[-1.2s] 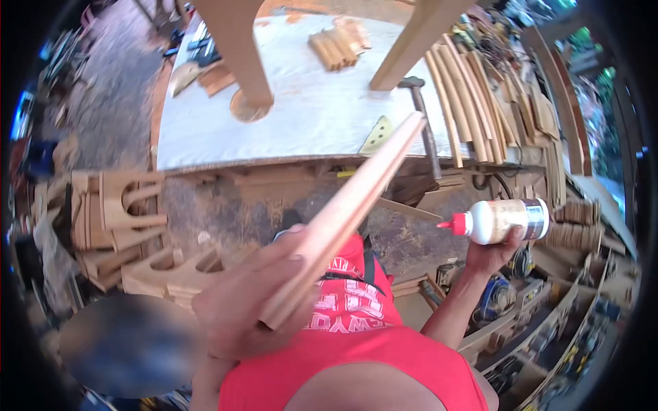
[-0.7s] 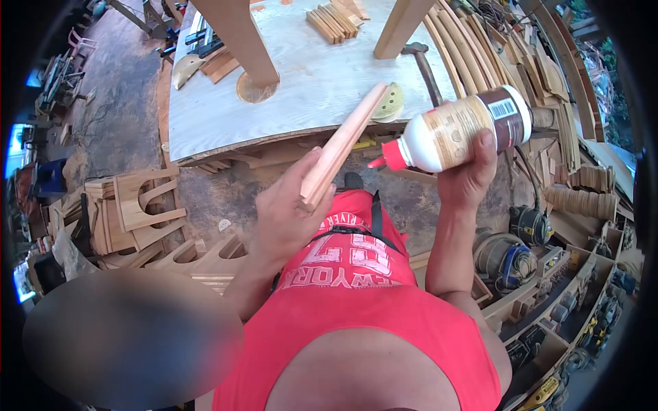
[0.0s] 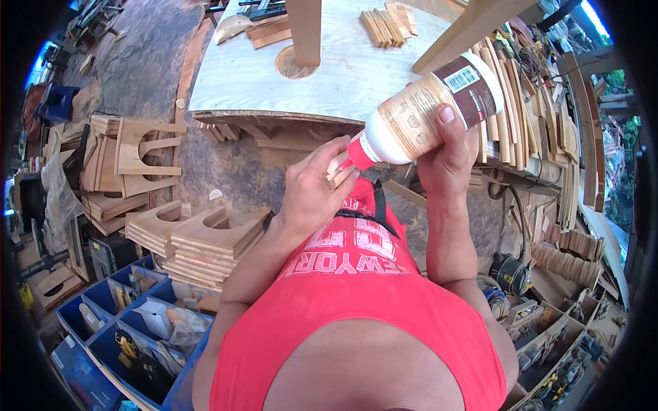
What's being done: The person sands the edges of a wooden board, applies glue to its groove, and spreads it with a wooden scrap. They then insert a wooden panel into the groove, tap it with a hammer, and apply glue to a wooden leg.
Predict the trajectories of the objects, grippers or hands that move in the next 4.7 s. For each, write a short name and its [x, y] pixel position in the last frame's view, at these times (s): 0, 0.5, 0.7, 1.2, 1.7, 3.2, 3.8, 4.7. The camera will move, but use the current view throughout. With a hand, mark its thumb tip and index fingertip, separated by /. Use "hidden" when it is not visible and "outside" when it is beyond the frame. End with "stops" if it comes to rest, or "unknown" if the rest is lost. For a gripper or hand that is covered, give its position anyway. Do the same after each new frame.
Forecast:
long grooved wooden board: [344, 164] [339, 171] [337, 171] [336, 168] [340, 155] [353, 140] [353, 138] [338, 153]
white glue bottle with red cap: [427, 111] [416, 114] [414, 117] [409, 114] [409, 104] [447, 79] [484, 100] [480, 90]
left hand: [355, 172]/[346, 138] [355, 173]/[346, 138] [353, 173]/[344, 140] [343, 177]/[333, 147] [323, 184]/[313, 158] [309, 190]/[296, 170] [308, 192]/[299, 174] [322, 225]/[315, 216]
right hand: [442, 105]/[437, 85] [427, 102]/[423, 87] [426, 103]/[422, 87] [425, 102]/[425, 89] [416, 94]/[418, 87] [453, 70]/[462, 70] [511, 106]/[498, 89] [494, 101]/[494, 82]

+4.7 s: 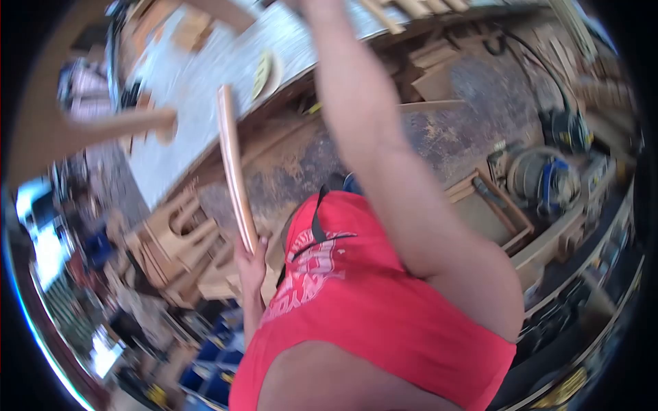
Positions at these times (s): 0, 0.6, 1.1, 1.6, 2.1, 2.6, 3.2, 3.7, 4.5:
long grooved wooden board: [233, 170] [252, 225] [247, 227] [228, 232] [252, 222] [264, 192] [265, 218] [200, 264] [168, 188]
white glue bottle with red cap: outside outside outside [292, 9] outside stops
small flat wooden scrap: hidden hidden hidden hidden hidden [345, 108] [338, 127] [248, 191] [251, 138]
left hand: [262, 236]/[253, 233] [285, 254]/[274, 252] [299, 221]/[293, 226] [277, 236]/[271, 239] [291, 223]/[291, 225] [287, 191]/[288, 192] [290, 214]/[291, 215] [255, 276]/[252, 271] [209, 197]/[210, 201]
right hand: outside [343, 169]/[344, 166] [331, 140]/[330, 138] [273, 25]/[241, 17] outside [349, 111]/[347, 106] [340, 132]/[339, 122] [236, 181]/[240, 170] [255, 131]/[256, 119]

